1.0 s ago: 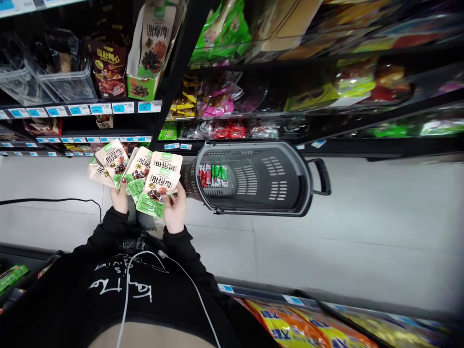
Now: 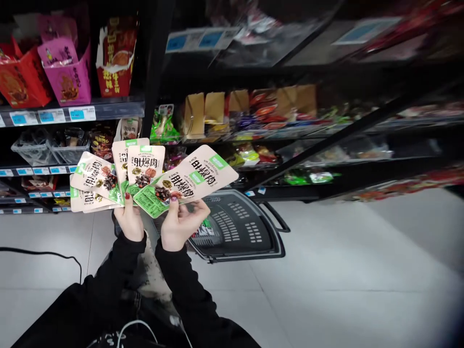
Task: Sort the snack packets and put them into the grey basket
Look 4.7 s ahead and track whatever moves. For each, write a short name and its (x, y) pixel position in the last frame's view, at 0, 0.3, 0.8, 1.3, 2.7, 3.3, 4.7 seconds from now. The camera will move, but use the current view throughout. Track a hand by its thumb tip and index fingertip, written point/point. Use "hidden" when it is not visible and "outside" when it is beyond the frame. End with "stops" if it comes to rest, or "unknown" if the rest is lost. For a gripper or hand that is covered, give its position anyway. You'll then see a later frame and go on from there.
bunch of beige and green snack packets: (116, 176) (120, 181) (129, 199) (134, 199) (154, 216) (162, 214) (171, 229)
beige and green snack packet: (178, 188) (191, 192) (224, 211) (253, 272) (229, 256) (230, 259) (199, 251)
left hand: (129, 192)/(120, 180) (136, 204)/(130, 187) (144, 221)/(139, 210) (142, 215)/(136, 202) (170, 240)/(156, 219) (175, 235)/(159, 214) (171, 232)/(169, 212)
right hand: (175, 198)/(189, 199) (184, 205)/(201, 208) (189, 228)/(207, 225) (221, 275)/(227, 261) (195, 251)/(209, 250) (210, 251)/(216, 235) (193, 247)/(202, 219)

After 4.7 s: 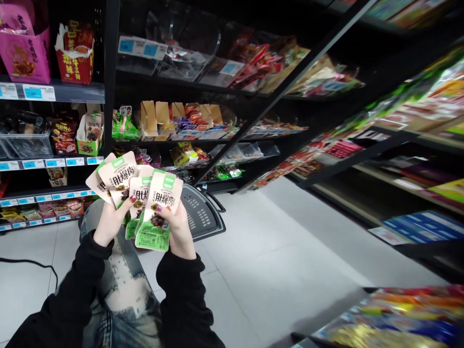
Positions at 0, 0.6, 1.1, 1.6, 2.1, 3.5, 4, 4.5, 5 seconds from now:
bunch of beige and green snack packets: (134, 195) (135, 197) (140, 201) (142, 203) (132, 201) (128, 201) (129, 203) (122, 198) (128, 202)
beige and green snack packet: (160, 211) (148, 211) (152, 211) (160, 211) (157, 221) (204, 220) (180, 210) (184, 210) (177, 205)
left hand: (133, 195)/(132, 181) (142, 198)/(141, 186) (142, 195)/(153, 196) (145, 203)/(150, 198) (139, 200)/(147, 195) (120, 207)/(130, 192) (120, 212)/(134, 192) (115, 207)/(128, 185) (122, 211)/(135, 197)
right hand: (154, 205)/(160, 185) (145, 201)/(149, 192) (149, 200)/(163, 187) (157, 201)/(171, 192) (150, 210)/(158, 198) (243, 207)/(185, 195) (191, 199)/(194, 196) (199, 201)/(203, 200) (192, 200)/(195, 201)

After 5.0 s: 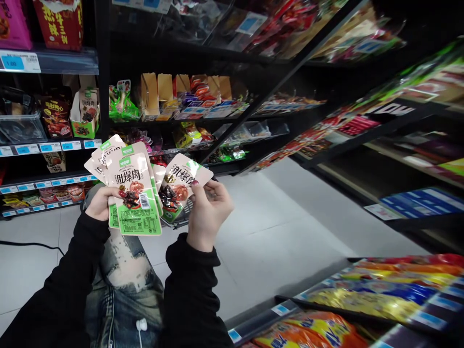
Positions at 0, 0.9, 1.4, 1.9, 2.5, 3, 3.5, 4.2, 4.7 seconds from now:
bunch of beige and green snack packets: (127, 186) (131, 182) (122, 177) (117, 176) (119, 177) (119, 177) (119, 180) (119, 178) (117, 174)
beige and green snack packet: (135, 193) (144, 192) (141, 186) (191, 182) (193, 187) (192, 185) (169, 189) hidden hidden
left hand: (121, 195)/(134, 180) (132, 194)/(137, 184) (129, 179)/(132, 171) (124, 175)/(123, 165) (124, 175)/(124, 167) (119, 174)/(120, 165) (116, 174)/(118, 164) (121, 177)/(119, 162) (119, 171)/(118, 159)
right hand: (195, 181)/(199, 182) (177, 180)/(176, 180) (151, 191)/(160, 196) (200, 188)/(197, 178) (210, 180)/(180, 167) (202, 182)/(219, 175) (177, 182)/(191, 174) (169, 181)/(166, 175) (136, 190)/(149, 193)

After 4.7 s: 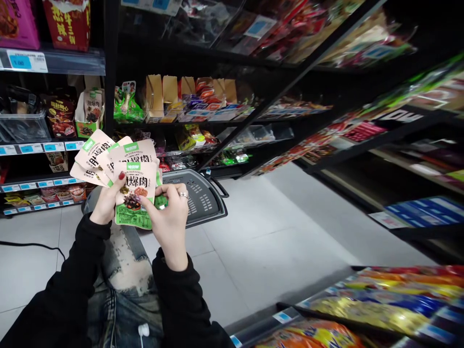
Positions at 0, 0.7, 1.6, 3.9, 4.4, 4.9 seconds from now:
bunch of beige and green snack packets: (122, 176) (117, 173) (117, 173) (116, 176) (111, 173) (105, 171)
beige and green snack packet: (136, 195) (167, 192) (165, 194) (162, 177) (159, 171) (152, 176)
left hand: (124, 173)/(122, 161) (126, 176)/(122, 163) (129, 178)/(124, 164) (128, 176)/(116, 155) (123, 172)/(112, 155) (125, 172)/(108, 151)
right hand: (141, 193)/(154, 196) (182, 186)/(185, 198) (161, 192)/(187, 172) (162, 188)/(169, 183) (169, 196)/(163, 196) (147, 192)/(159, 177)

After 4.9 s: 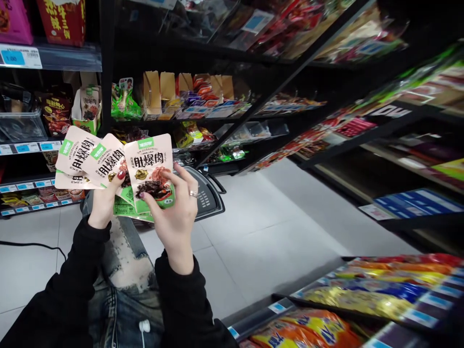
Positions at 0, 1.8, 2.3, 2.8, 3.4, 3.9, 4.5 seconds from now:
bunch of beige and green snack packets: (103, 170) (119, 175) (118, 176) (122, 176) (126, 176) (135, 185) (127, 179)
left hand: (124, 171)/(106, 150) (110, 173)/(95, 150) (121, 177)/(104, 152) (126, 182)/(120, 159) (134, 179)/(127, 160) (139, 186)/(139, 172) (136, 177)/(128, 161)
right hand: (146, 191)/(158, 176) (169, 184)/(164, 178) (168, 192)/(152, 171) (151, 185)/(149, 183) (151, 186)/(150, 185) (156, 180)/(152, 181) (147, 191)/(162, 175)

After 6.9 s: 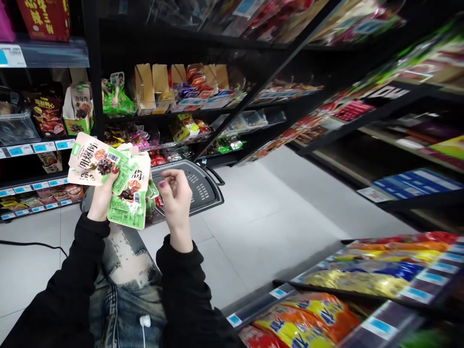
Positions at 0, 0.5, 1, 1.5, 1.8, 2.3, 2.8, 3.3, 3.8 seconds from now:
bunch of beige and green snack packets: (112, 176) (111, 174) (108, 171) (103, 169) (107, 171) (121, 176) (123, 180) (128, 182) (112, 179)
beige and green snack packet: (130, 193) (137, 186) (160, 174) (138, 180) (176, 178) (166, 182) hidden hidden hidden
beige and green snack packet: hidden hidden hidden hidden hidden hidden (110, 165) (128, 165) (141, 171)
left hand: (117, 169)/(116, 162) (115, 168)/(114, 162) (122, 172)/(116, 163) (123, 171)/(117, 159) (117, 169)/(110, 158) (111, 166)/(118, 162) (122, 173)/(122, 167) (141, 180)/(136, 167) (120, 168)/(119, 160)
right hand: (157, 179)/(157, 178) (144, 183)/(151, 189) (158, 188)/(157, 194) (138, 189)/(148, 172) (179, 174)/(181, 172) (162, 177)/(164, 178) (166, 172)/(153, 175) (148, 179)/(157, 183) (144, 191)/(139, 196)

